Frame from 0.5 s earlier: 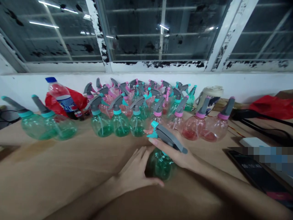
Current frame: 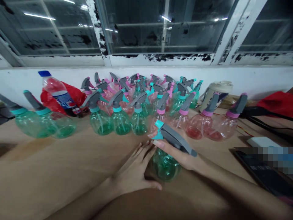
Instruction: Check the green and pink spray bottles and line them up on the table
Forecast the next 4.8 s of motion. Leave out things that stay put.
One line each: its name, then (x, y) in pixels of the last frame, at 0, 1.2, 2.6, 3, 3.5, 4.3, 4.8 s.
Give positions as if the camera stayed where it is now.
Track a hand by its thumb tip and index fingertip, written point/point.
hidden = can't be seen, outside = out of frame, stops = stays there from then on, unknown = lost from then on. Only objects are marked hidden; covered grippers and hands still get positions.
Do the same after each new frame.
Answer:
left hand: (162, 193)/(157, 146) (158, 184)/(155, 148) (158, 181)/(155, 147) stops
right hand: (154, 144)/(153, 140) (157, 143)/(150, 132) (156, 147)/(150, 133) (156, 146)/(150, 133) (154, 148)/(150, 136) (157, 142)/(153, 131) (156, 142)/(153, 132)

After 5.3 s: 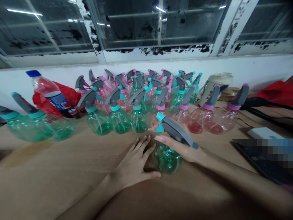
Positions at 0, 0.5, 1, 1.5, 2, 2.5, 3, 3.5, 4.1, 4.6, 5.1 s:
green spray bottle: (168, 152) (168, 151) (169, 152) (169, 153) (168, 153) (168, 153) (126, 168) (64, 157) (73, 130) (74, 124) (74, 124)
green spray bottle: (98, 119) (98, 119) (98, 119) (98, 119) (98, 119) (98, 119) (98, 119) (98, 119) (98, 123) (95, 133) (118, 166)
left hand: (160, 177)/(158, 143) (160, 177)/(156, 144) (161, 176)/(155, 144) (160, 176)/(156, 144) (160, 175)/(156, 144) (163, 181)/(157, 142) (142, 178)/(135, 152) (67, 162)/(57, 150) (72, 130)/(63, 126) (68, 133)/(59, 122) (122, 189)/(111, 151)
right hand: (156, 138)/(155, 134) (158, 139)/(152, 126) (157, 139)/(152, 126) (156, 139)/(153, 128) (157, 138)/(154, 128) (157, 138)/(154, 126) (98, 168)/(106, 143) (76, 141)/(79, 109) (64, 104)/(87, 108) (68, 118)/(74, 121) (92, 162)/(79, 142)

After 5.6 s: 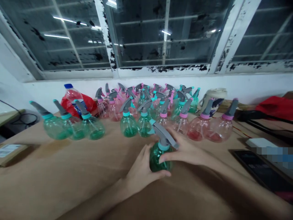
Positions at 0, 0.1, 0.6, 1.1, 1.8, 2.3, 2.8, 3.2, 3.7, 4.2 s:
green spray bottle: (161, 155) (166, 156) (168, 153) stops
left hand: (170, 174)/(158, 143) (176, 176)/(163, 142) (163, 179)/(159, 142) (162, 178)/(159, 144) stops
right hand: (161, 160)/(156, 127) (157, 150)/(155, 130) (159, 135)/(156, 131) (159, 135)/(160, 135) (157, 136)/(153, 128) (156, 139)/(153, 130) (155, 136)/(159, 139) (158, 135)/(155, 128) (156, 141)/(152, 128) (155, 142)/(152, 129)

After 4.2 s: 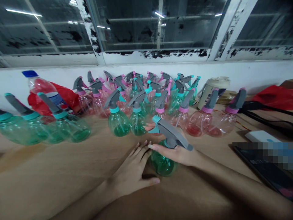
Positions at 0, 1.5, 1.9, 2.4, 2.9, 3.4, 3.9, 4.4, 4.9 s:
green spray bottle: (164, 155) (164, 154) (164, 154) (166, 157) (166, 155) (165, 155) (165, 156) (167, 156) (132, 171)
left hand: (159, 183)/(155, 149) (159, 183)/(155, 148) (159, 183)/(155, 148) (159, 183)/(156, 149) (159, 183)/(155, 149) (159, 184)/(155, 149) (158, 183)/(156, 149) (159, 181)/(153, 145) (137, 182)/(131, 155)
right hand: (151, 148)/(146, 130) (152, 143)/(149, 126) (152, 143)/(149, 126) (151, 143)/(154, 139) (154, 143)/(151, 134) (154, 143)/(150, 130) (154, 142)/(151, 133) (152, 145)/(149, 129) (103, 175)/(108, 139)

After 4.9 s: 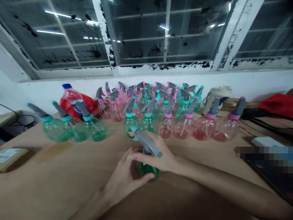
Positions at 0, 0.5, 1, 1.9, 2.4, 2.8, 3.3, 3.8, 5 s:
green spray bottle: (148, 162) (110, 144) (112, 131) (113, 125) stops
green spray bottle: (131, 123) (131, 123) (131, 125) (131, 148) (167, 158) (180, 161) (181, 159) (181, 157) (180, 156)
left hand: (151, 174)/(146, 151) (110, 148)/(104, 137) (113, 134)/(108, 125) (128, 162)/(122, 134) (176, 179)/(166, 153) (193, 185)/(181, 151) (175, 189)/(167, 147) (174, 183)/(168, 147) (174, 181)/(168, 150)
right hand: (130, 160)/(130, 136) (121, 121)/(123, 115) (117, 107)/(129, 108) (128, 130)/(127, 134) (192, 160)/(170, 120) (181, 169)/(167, 137) (175, 143)/(168, 134) (173, 140)/(172, 141) (172, 142)/(166, 129)

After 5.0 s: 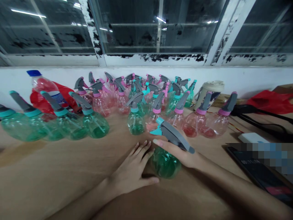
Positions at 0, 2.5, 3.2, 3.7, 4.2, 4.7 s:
left hand: (159, 183)/(155, 149) (147, 167)/(149, 149) stops

